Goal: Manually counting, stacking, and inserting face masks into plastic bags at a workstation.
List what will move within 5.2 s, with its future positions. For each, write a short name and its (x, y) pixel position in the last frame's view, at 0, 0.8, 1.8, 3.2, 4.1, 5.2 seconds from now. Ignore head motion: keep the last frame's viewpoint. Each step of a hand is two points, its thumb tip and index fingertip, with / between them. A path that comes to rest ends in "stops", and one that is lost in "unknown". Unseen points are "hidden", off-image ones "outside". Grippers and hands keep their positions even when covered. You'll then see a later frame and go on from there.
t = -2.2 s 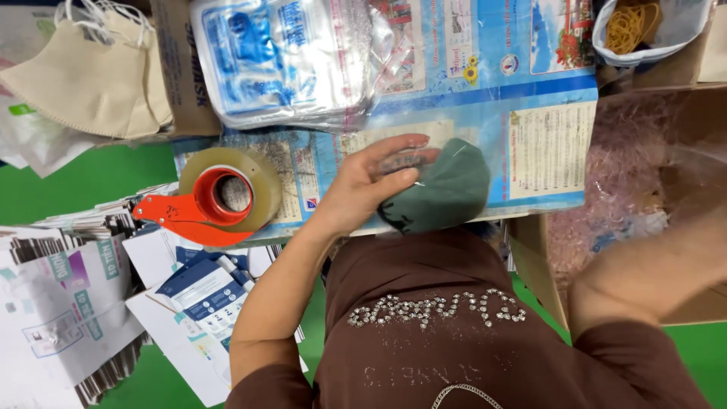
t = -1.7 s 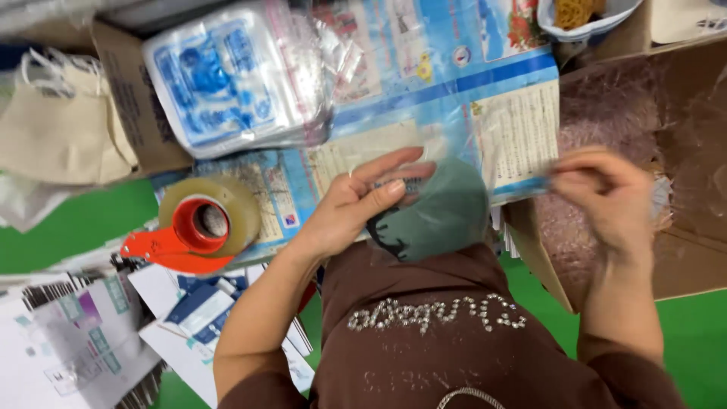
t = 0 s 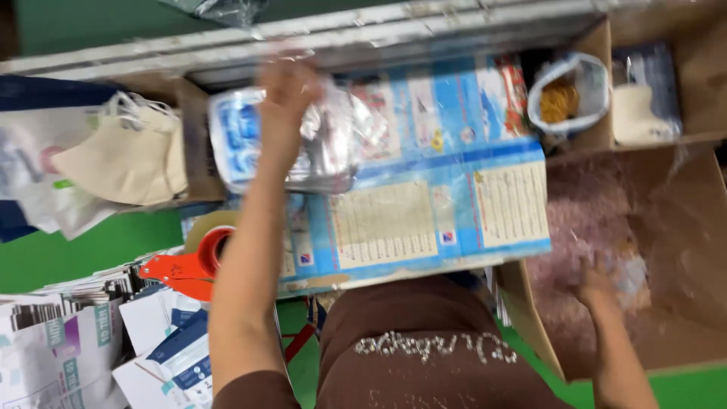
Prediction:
stack of green face masks: hidden outside outside (372, 204) (368, 213) (388, 254)
left hand: (314, 99)/(316, 78) (439, 196)/(444, 190) (435, 190)/(442, 184) (387, 225)/(360, 172) (381, 247)/(378, 213) (393, 259)/(406, 233)
right hand: (565, 276)/(585, 246) (395, 9)/outside (390, 3)/outside (397, 234)/(399, 173) (403, 234)/(396, 194) (402, 252)/(384, 211)

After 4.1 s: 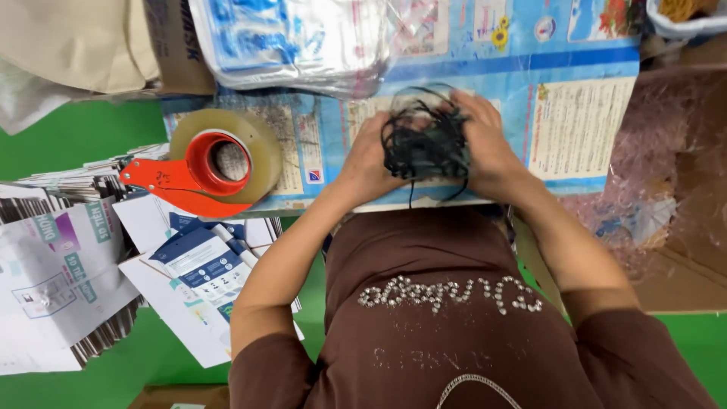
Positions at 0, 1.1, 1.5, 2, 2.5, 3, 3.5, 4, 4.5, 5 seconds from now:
stack of green face masks: (426, 145) (448, 206) outside (409, 42) (450, 156) (437, 180) (434, 181) (441, 208) (460, 190) (489, 196)
clear plastic bag: hidden hidden (274, 27) (308, 93) (372, 153) (436, 169) (435, 164) (439, 196) (460, 174) (485, 182)
left hand: (423, 178)/(426, 135) (443, 201)/(466, 172) (323, 7)/outside (342, 72)/(340, 54) (416, 164)/(401, 121) (448, 178)/(449, 119) (427, 171)/(416, 155) (442, 170)/(428, 100) (435, 161)/(443, 113) (451, 154)/(465, 125)
right hand: (449, 163)/(454, 112) (447, 186)/(432, 132) (404, 34)/outside (403, 80)/(401, 57) (432, 176)/(430, 133) (449, 179)/(443, 160) (480, 150)/(488, 116) (436, 114)/(435, 88) (606, 147)/(607, 135) (632, 175)/(654, 164)

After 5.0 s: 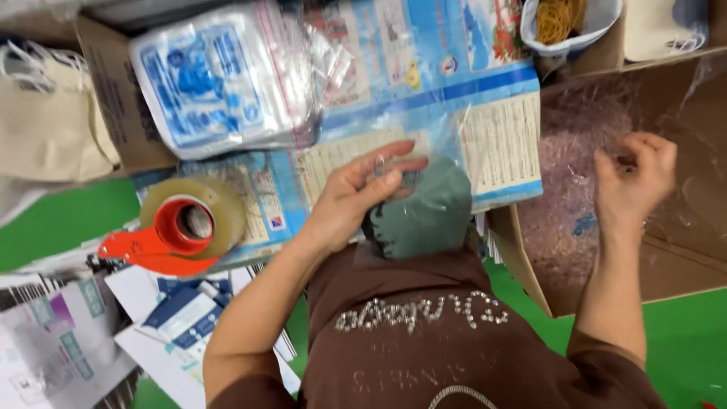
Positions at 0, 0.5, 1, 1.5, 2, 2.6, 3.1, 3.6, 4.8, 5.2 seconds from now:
stack of green face masks: (423, 211) (427, 246) (424, 242) outside outside outside outside outside hidden hidden
clear plastic bag: (423, 199) (427, 240) (422, 240) outside outside outside outside outside hidden hidden
stack of green face masks: hidden hidden hidden hidden hidden hidden hidden outside (415, 179) (363, 173)
left hand: (396, 178)/(409, 150) (376, 212)/(397, 201) (365, 234)/(366, 228) (205, 75)/(177, 58) (421, 153)/(425, 144) (420, 149)/(422, 140) (420, 145)/(422, 137) (418, 142)/(421, 136) (250, 163)/(350, 158) (359, 176)/(356, 152)
right hand: (592, 166)/(608, 152) (472, 193)/(466, 183) (468, 206)/(466, 187) (466, 133)/(461, 115) outside outside outside outside (411, 182)/(411, 139) (410, 167)/(385, 125)

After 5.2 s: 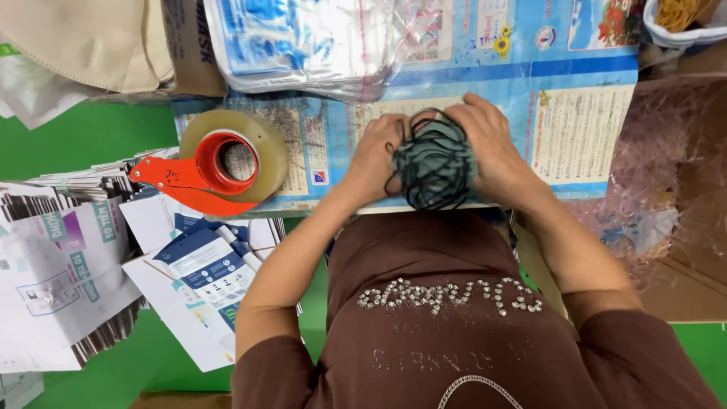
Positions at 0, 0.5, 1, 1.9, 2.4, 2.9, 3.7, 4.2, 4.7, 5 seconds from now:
stack of green face masks: (434, 161) (455, 178) (447, 146) (429, 72) (445, 161) (419, 174) (438, 173) (440, 205) (449, 171) (465, 183)
clear plastic bag: hidden hidden hidden (328, 113) (381, 148) (425, 167) (441, 148) (441, 190) (448, 158) (458, 171)
left hand: (412, 160)/(417, 135) (441, 186)/(457, 151) (403, 123)/(408, 106) (385, 133)/(387, 118) (401, 173)/(386, 104) (439, 186)/(432, 124) (414, 164)/(399, 155) (432, 164)/(420, 95) (416, 161)/(432, 120) (428, 154)/(449, 130)
right hand: (467, 161)/(454, 111) (450, 168)/(454, 124) (439, 138)/(436, 94) (412, 113)/(410, 90) (428, 177)/(433, 146) (450, 196)/(432, 157) (518, 129)/(508, 128) (436, 113)/(437, 87) (626, 140)/(638, 121) (604, 206)/(609, 210)

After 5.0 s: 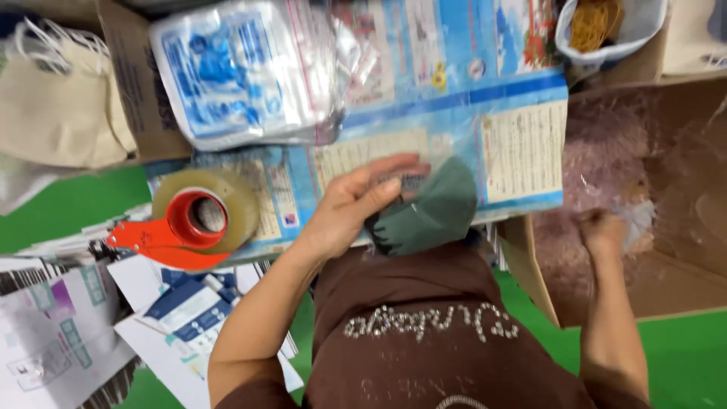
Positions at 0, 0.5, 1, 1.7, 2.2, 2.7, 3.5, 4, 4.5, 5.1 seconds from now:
stack of green face masks: (426, 210) (442, 235) (440, 248) (285, 0) outside outside outside hidden hidden hidden
clear plastic bag: (426, 195) (442, 226) (438, 246) (275, 5) outside outside outside hidden hidden hidden
stack of green face masks: hidden hidden hidden hidden hidden hidden outside outside (369, 121) (384, 147)
left hand: (396, 183)/(415, 157) (397, 195)/(416, 170) (363, 224)/(380, 226) (216, 59)/(183, 45) (441, 148)/(445, 137) (434, 146)/(437, 137) (436, 138)/(441, 131) (438, 142)/(441, 133) (360, 136)/(345, 109) (295, 165)/(358, 150)
right hand: (590, 202)/(596, 206) (477, 189)/(472, 177) (490, 218)/(475, 210) (504, 151)/(502, 126) (487, 68)/(490, 36) outside outside outside (420, 171)/(420, 74) (411, 193)/(409, 150)

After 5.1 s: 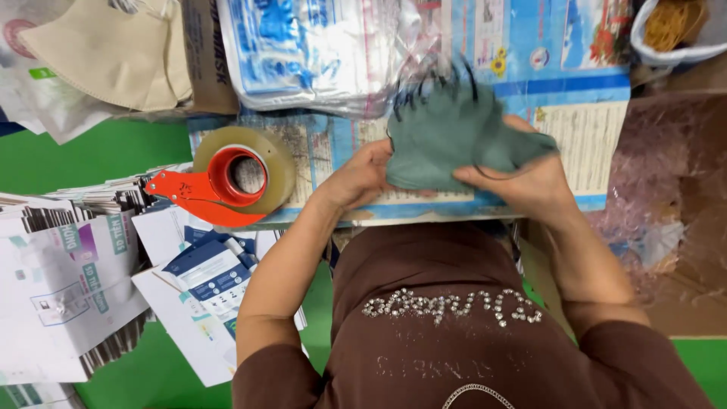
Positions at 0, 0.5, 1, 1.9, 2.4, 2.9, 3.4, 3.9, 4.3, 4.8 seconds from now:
stack of green face masks: (454, 139) (435, 170) (460, 143) (453, 210) (419, 10) (458, 94) (487, 138) (468, 169) (453, 158) (456, 177)
clear plastic bag: hidden hidden hidden hidden (302, 31) (347, 122) (384, 148) (414, 166) (432, 159) (447, 173)
left hand: (353, 145)/(414, 138) (437, 202)/(437, 152) (379, 171)/(435, 165) (431, 203)/(457, 186) (350, 28)/(343, 23) (397, 145)/(399, 134) (405, 139)/(377, 52) (435, 194)/(416, 164) (429, 195)/(445, 121) (442, 186)/(451, 152)
right hand: (468, 191)/(473, 145) (447, 181)/(443, 138) (466, 195)/(465, 147) (450, 191)/(443, 141) (396, 57)/(399, 33) (431, 137)/(425, 110) (443, 154)/(445, 126) (426, 200)/(418, 180) (428, 187)/(434, 161) (448, 207)/(436, 179)

